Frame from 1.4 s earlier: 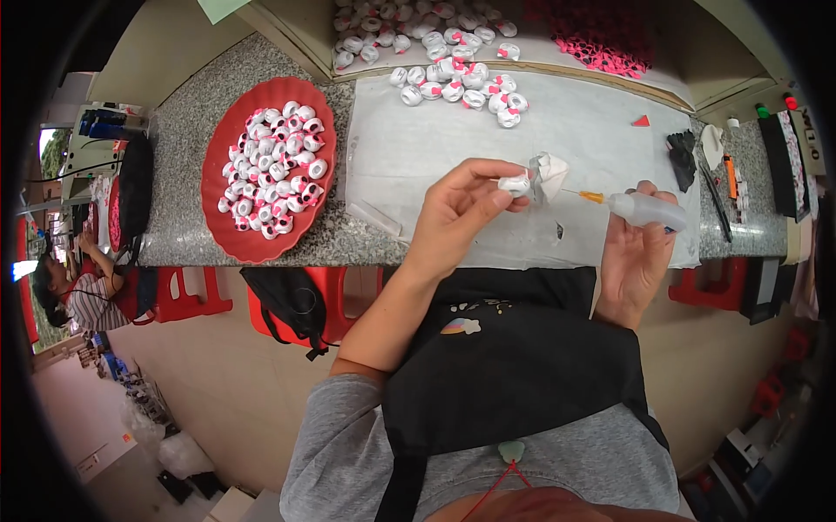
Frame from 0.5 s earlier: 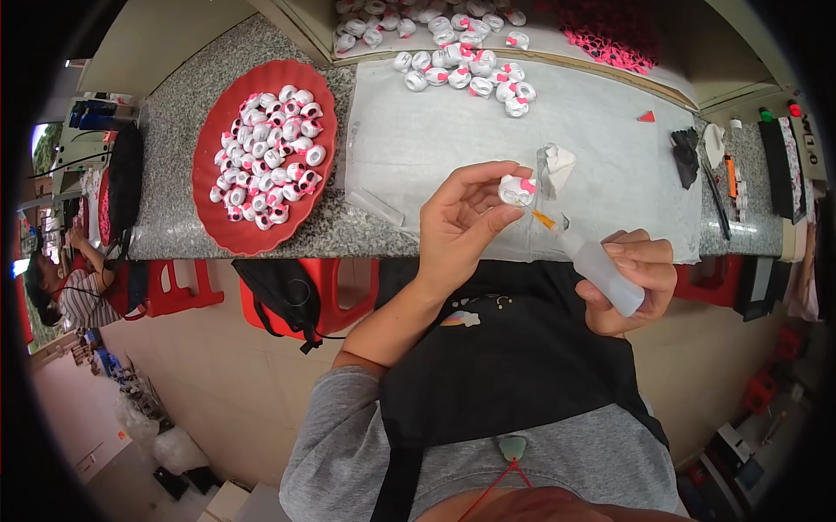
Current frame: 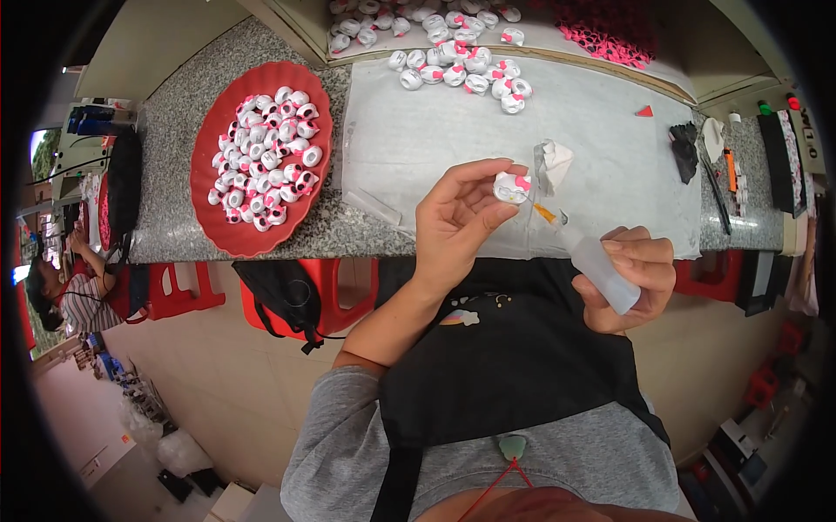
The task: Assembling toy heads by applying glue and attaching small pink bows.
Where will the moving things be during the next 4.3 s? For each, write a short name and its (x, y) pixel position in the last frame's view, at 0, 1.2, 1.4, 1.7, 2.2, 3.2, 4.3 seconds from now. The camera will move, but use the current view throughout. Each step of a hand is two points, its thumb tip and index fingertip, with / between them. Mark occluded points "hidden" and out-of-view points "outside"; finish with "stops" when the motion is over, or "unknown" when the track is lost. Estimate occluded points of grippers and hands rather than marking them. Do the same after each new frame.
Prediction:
translucent glue bottle with orange needle tip: (601, 270) (599, 267) (595, 266) (593, 264) (610, 101) (571, 192) (586, 212)
white toy head with pink bow: (512, 187) (509, 190) (510, 191) (512, 187) (461, 164) (518, 182) (516, 196)
tiny pink toy sunglasses: hidden hidden hidden hidden hidden (530, 180) (522, 211)
left hand: (513, 209)/(501, 161) (512, 212)/(503, 165) (513, 212)/(508, 170) (510, 208)/(512, 170) (468, 183)/(455, 142) (518, 202)/(514, 158) (507, 211)/(507, 173)
right hand: (571, 284)/(620, 264) (568, 283)/(617, 258) (563, 283)/(613, 258) (562, 282)/(610, 256) (598, 111)/(604, 86) (536, 188)/(544, 182) (543, 215)/(546, 209)

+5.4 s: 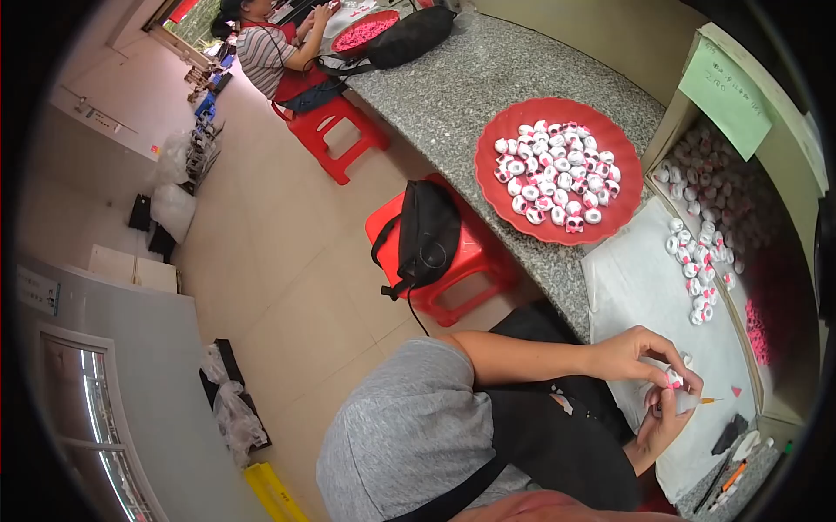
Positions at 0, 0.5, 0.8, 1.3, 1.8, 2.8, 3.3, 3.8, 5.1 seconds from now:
translucent glue bottle with orange needle tip: (681, 402) (677, 409) (676, 411) (669, 415) (669, 416) (670, 414) (669, 410) (670, 410) (696, 417)
white toy head with pink bow: (673, 380) (667, 388) (662, 387) (658, 391) (657, 390) (660, 383) (661, 378) (660, 375) hidden
left hand: (663, 385)/(679, 374) (656, 389)/(672, 380) (648, 389)/(668, 379) (647, 393)/(664, 381) (645, 389)/(659, 380) (648, 387)/(665, 372) (653, 380)/(666, 367) (652, 381)/(667, 363) (685, 313)/(703, 304)
right hand: (670, 386)/(684, 370) (662, 392)/(679, 374) (655, 399)/(670, 381) (650, 400)/(668, 383) (652, 399)/(667, 384) (654, 395)/(668, 377) (655, 392)/(666, 375) (659, 390)/(668, 373) (687, 412)/(714, 404)

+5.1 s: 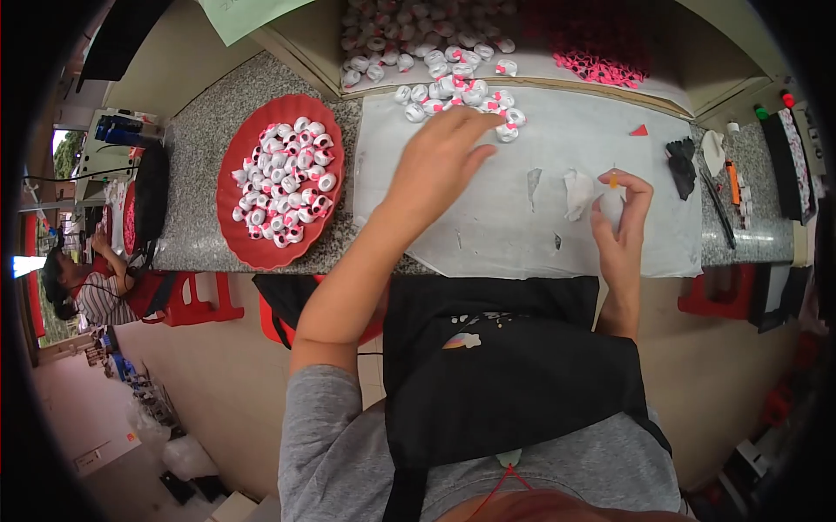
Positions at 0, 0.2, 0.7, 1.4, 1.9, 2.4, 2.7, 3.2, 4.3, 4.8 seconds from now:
translucent glue bottle with orange needle tip: (610, 207) (603, 219) (619, 236) (569, 281) (571, 281) (566, 283) (566, 282) (564, 271) (617, 165) (588, 227)
white toy head with pink bow: (508, 132) (511, 116) (497, 206) (489, 215) (488, 215) (495, 216) (497, 221) (485, 213) (471, 191) (489, 204)
tiny pink toy sunglasses: hidden hidden hidden hidden hidden hidden hidden hidden (580, 153) (535, 224)
left hand: (480, 150)/(485, 124) (505, 148)/(518, 130) (500, 222)/(494, 189) (494, 237)/(479, 195) (491, 233)/(477, 195) (498, 237)/(485, 198) (501, 239)/(490, 202) (488, 232)/(483, 201) (478, 212)/(468, 173) (492, 228)/(486, 187)
right hand: (596, 213)/(614, 178) (594, 227)/(603, 195) (607, 250)/(630, 224) (531, 298)/(581, 272) (538, 295)/(583, 273) (536, 300)/(579, 275) (532, 298)/(577, 272) (537, 285)/(580, 261) (586, 150)/(585, 134) (543, 229)/(552, 222)

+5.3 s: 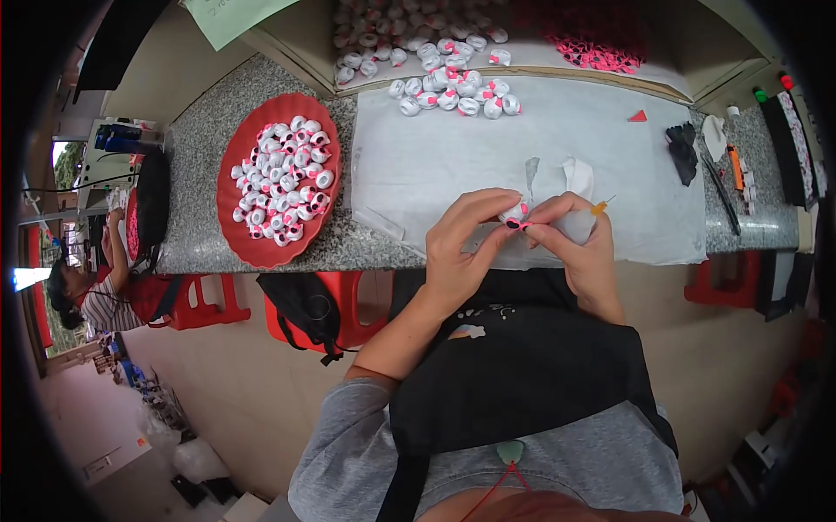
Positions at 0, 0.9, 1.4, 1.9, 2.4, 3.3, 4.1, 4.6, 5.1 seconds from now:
translucent glue bottle with orange needle tip: (576, 226) (566, 219) (488, 227) (523, 197) (569, 189) (572, 208) (570, 213) (569, 219) (565, 222)
white toy head with pink bow: (515, 213) (514, 215) (433, 231) (455, 201) (516, 184) (521, 199) (520, 201) (519, 207) (518, 210)
tiny pink toy sunglasses: (517, 224) hidden hidden hidden hidden (523, 208) (522, 211) (520, 216) (521, 218)
left hand: (508, 229)/(512, 199) (497, 229)/(509, 201) (417, 255)/(421, 224) (442, 224)/(447, 190) (503, 197)/(509, 169) (514, 216)/(512, 186) (514, 217)/(513, 191) stops
right hand: (533, 231)/(537, 223) (517, 224)/(522, 198) (449, 238)/(451, 209) (467, 214)/(467, 182) (522, 200)/(523, 173) (532, 209)/(526, 182) (531, 214)/(527, 187) (527, 219)/(526, 190) (523, 222)/(524, 194)

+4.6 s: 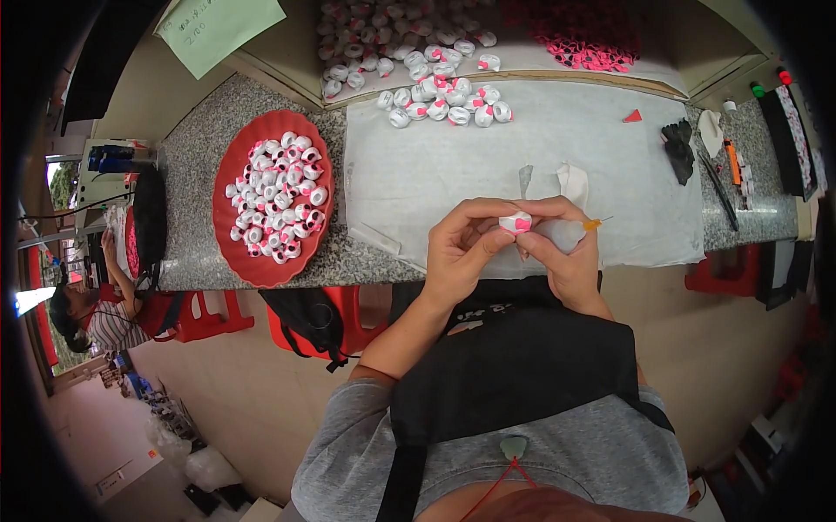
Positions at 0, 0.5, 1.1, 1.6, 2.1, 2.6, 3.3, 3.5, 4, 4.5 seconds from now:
translucent glue bottle with orange needle tip: (564, 234) (561, 237) (556, 234) (568, 244) (546, 228) (558, 215) (590, 206) (615, 204) (588, 250) (560, 267)
white toy head with pink bow: (515, 223) (514, 227) (509, 220) (525, 239) (499, 223) (309, 193) hidden hidden hidden hidden
white toy head with pink bow: (503, 112) (503, 112) (503, 112) (503, 112) (503, 112) (503, 112) (514, 111) (501, 150) (482, 202) (474, 204)
tiny pink toy sunglasses: (516, 232) (516, 234) (511, 232) (528, 248) (502, 233) hidden hidden hidden hidden hidden
left hand: (508, 235)/(510, 209) (505, 237)/(508, 212) (495, 223)/(506, 200) (512, 247)/(520, 223) (496, 237)/(499, 210) (326, 200)/(306, 181) (502, 126)/(515, 112) (511, 166)/(516, 129) (483, 219)/(478, 186) (477, 225)/(461, 181)
right hand: (523, 235)/(521, 205) (518, 238)/(519, 209) (512, 238)/(519, 211) (521, 249)/(532, 225) (508, 238)/(506, 211) (527, 226)/(532, 177) (586, 220)/(585, 179) (607, 219)/(612, 178) (561, 262)/(605, 237) (525, 286)/(572, 258)

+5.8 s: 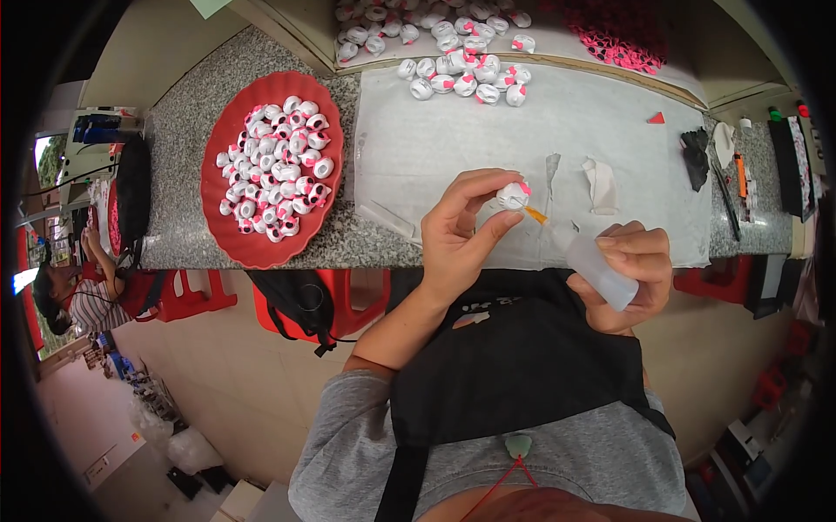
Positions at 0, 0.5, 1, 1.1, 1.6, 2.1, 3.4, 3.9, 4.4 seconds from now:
translucent glue bottle with orange needle tip: (597, 266) (609, 253) (566, 8) (571, 12) (605, 42) (587, 191) (575, 232) (585, 233) (584, 231)
white toy head with pink bow: (513, 196) (503, 188) (457, 171) (492, 163) (482, 152) (531, 194) (533, 215) (542, 231) (543, 219)
tiny pink toy sunglasses: hidden hidden hidden hidden hidden (554, 180) (531, 228) (542, 240) (542, 230)
left hand: (515, 217)/(507, 174) (506, 210)/(499, 169) (467, 193)/(452, 152) (486, 187)/(475, 147) (493, 175)/(484, 132) (532, 214)/(528, 172) (524, 236)/(523, 202) (532, 243)/(534, 220) (531, 235)/(538, 206)
right hand: (562, 282)/(611, 259) (576, 259)/(624, 240) (562, 19)/(570, 10) (565, 22)/(567, 12) (582, 44)/(580, 38) (554, 182)/(559, 175) (536, 244)/(544, 200) (540, 244)/(545, 215) (545, 236)/(547, 206)

